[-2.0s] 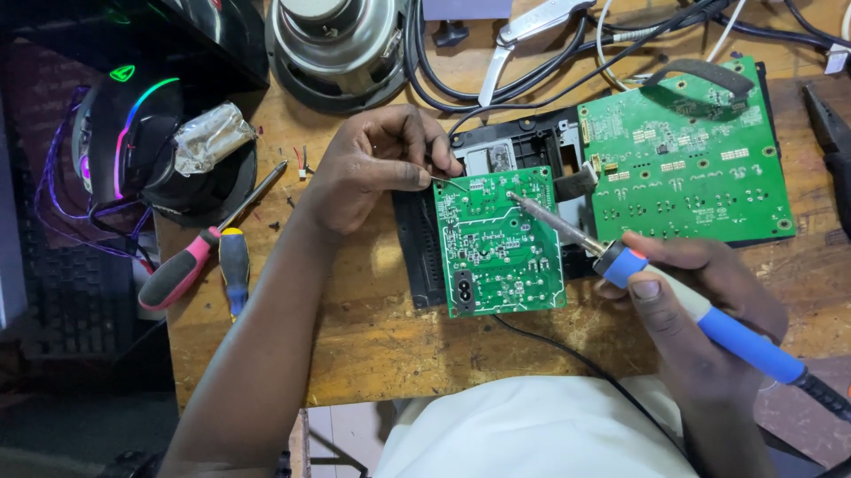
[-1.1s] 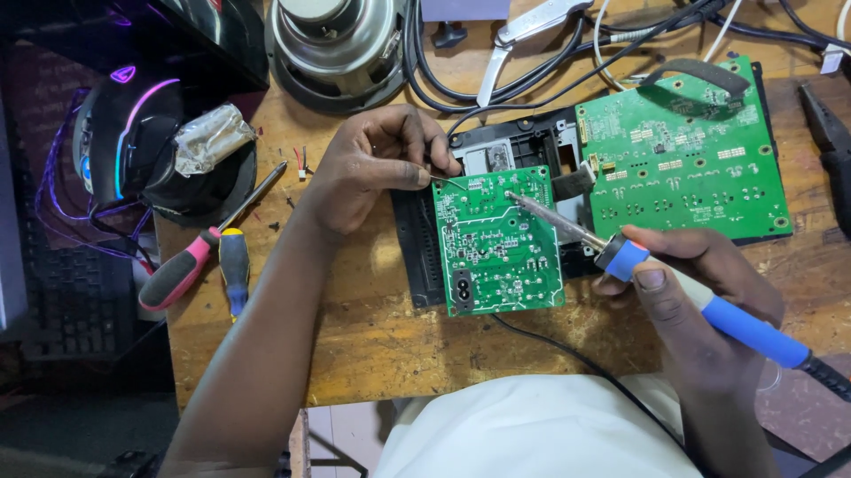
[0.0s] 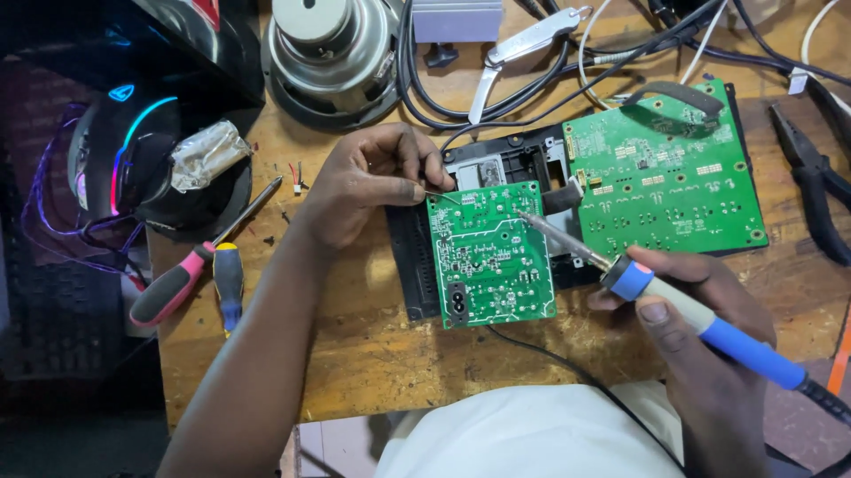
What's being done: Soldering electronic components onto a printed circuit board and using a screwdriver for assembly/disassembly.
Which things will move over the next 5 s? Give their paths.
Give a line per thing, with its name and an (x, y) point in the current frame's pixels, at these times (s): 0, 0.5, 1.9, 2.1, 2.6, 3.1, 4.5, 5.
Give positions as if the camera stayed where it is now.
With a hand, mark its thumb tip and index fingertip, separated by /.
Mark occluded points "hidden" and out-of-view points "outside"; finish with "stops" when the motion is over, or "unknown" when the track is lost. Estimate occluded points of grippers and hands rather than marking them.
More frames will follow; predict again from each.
blue and grey soldering iron: (675, 301) (665, 315) (672, 310) (697, 314) (686, 320) (678, 324) (687, 318) (684, 319)
right hand: (647, 298)/(639, 255) (631, 305)/(631, 268) (637, 306)/(637, 265) (664, 308)/(657, 264) (648, 311)/(648, 272) (640, 320)/(641, 275) (654, 314)/(650, 274) (653, 315)/(647, 275)

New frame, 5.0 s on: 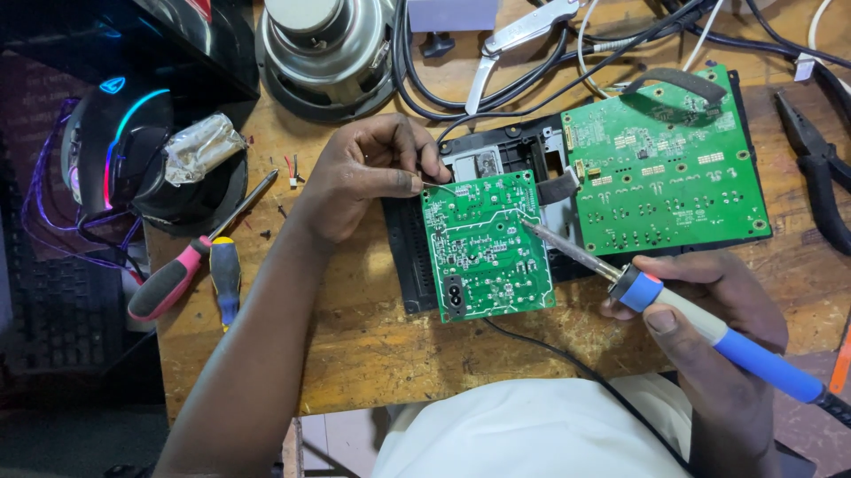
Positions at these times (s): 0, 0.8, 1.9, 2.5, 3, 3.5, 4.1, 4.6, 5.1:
blue and grey soldering iron: (685, 312) (812, 307) (346, 93) (313, 155) (297, 169) (312, 141) stops
small green power supply circuit board: (488, 246) (513, 250) (491, 284) (491, 284) (491, 284) (491, 284) (491, 284) (520, 243) (543, 213)
short piece of solder wire: (436, 185) (436, 184) hidden hidden (55, 128) hidden hidden (475, 127) (541, 66)
left hand: (423, 183)/(404, 175) (423, 186)/(409, 176) (245, 64)/(220, 73) (177, 58)/(153, 59) (46, 51)/outside (298, 254)/(284, 262) (428, 238)/(420, 245) (458, 137)/(446, 143) (526, 73)/(505, 69)
right hand: (652, 307)/(647, 267) (850, 298)/(803, 253) (331, 162)/(299, 128) (329, 264)/(328, 252) (366, 356)/(332, 341) (648, 272)/(615, 259) (606, 299)/(566, 283) (552, 305)/(542, 267) (535, 293)/(543, 268)

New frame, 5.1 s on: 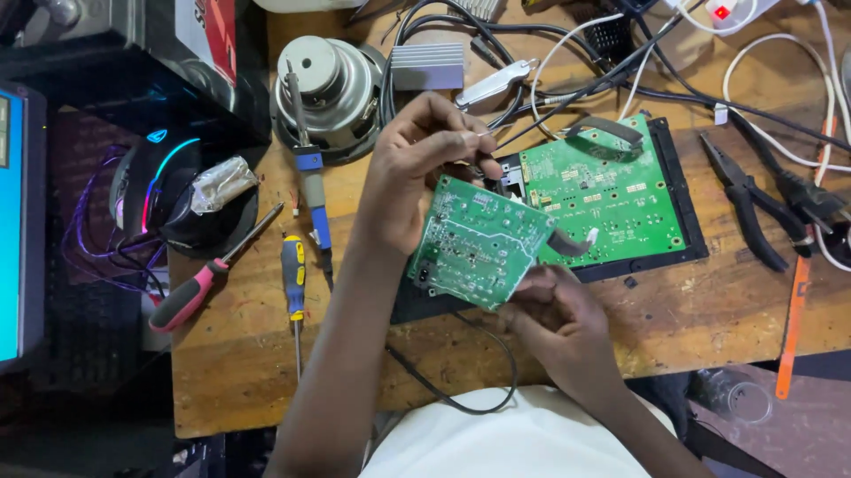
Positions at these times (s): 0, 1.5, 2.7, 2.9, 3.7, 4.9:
small green power supply circuit board: (479, 244) (460, 235) (464, 234) (463, 235) (471, 244) (477, 247)
short piece of solder wire: (484, 134) (463, 139) (476, 141) (475, 141) (466, 141) (456, 123)
left hand: (472, 139)/(457, 136) (455, 144)/(445, 140) (463, 148)/(450, 144) (465, 148)/(451, 143) (461, 148)/(446, 144) (445, 134)/(432, 136)
right hand: (503, 317)/(509, 295) (502, 284)/(503, 249) (528, 233)/(532, 216) (533, 230)/(532, 218) (533, 254)/(543, 208) (488, 298)/(495, 246)

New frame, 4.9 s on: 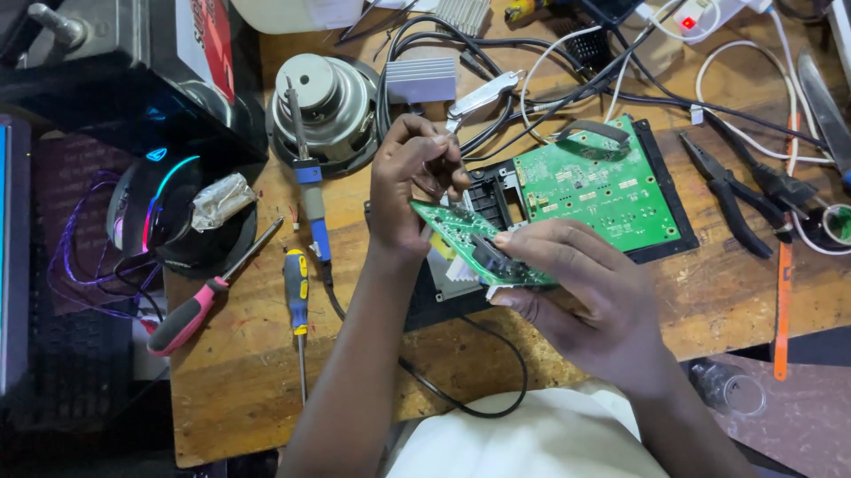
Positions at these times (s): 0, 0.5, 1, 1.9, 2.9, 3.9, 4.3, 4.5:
small green power supply circuit board: (481, 248) (463, 240) (461, 239) (459, 243) stops
short piece of solder wire: (452, 131) (426, 148) (418, 178) (412, 182) (402, 186) (355, 276) (392, 302) (392, 302)
left hand: (442, 142)/(430, 145) (429, 142)/(418, 144) (442, 148)/(426, 151) (436, 151)/(422, 151) (434, 156)/(422, 154) (347, 294)/(350, 301) (384, 296)/(360, 282) (352, 268)/(330, 253)
right hand: (496, 296)/(500, 245) (476, 301)/(468, 271) (486, 294)/(475, 251) (486, 301)/(473, 227) (552, 317)/(526, 309) (559, 322)/(520, 306) stops

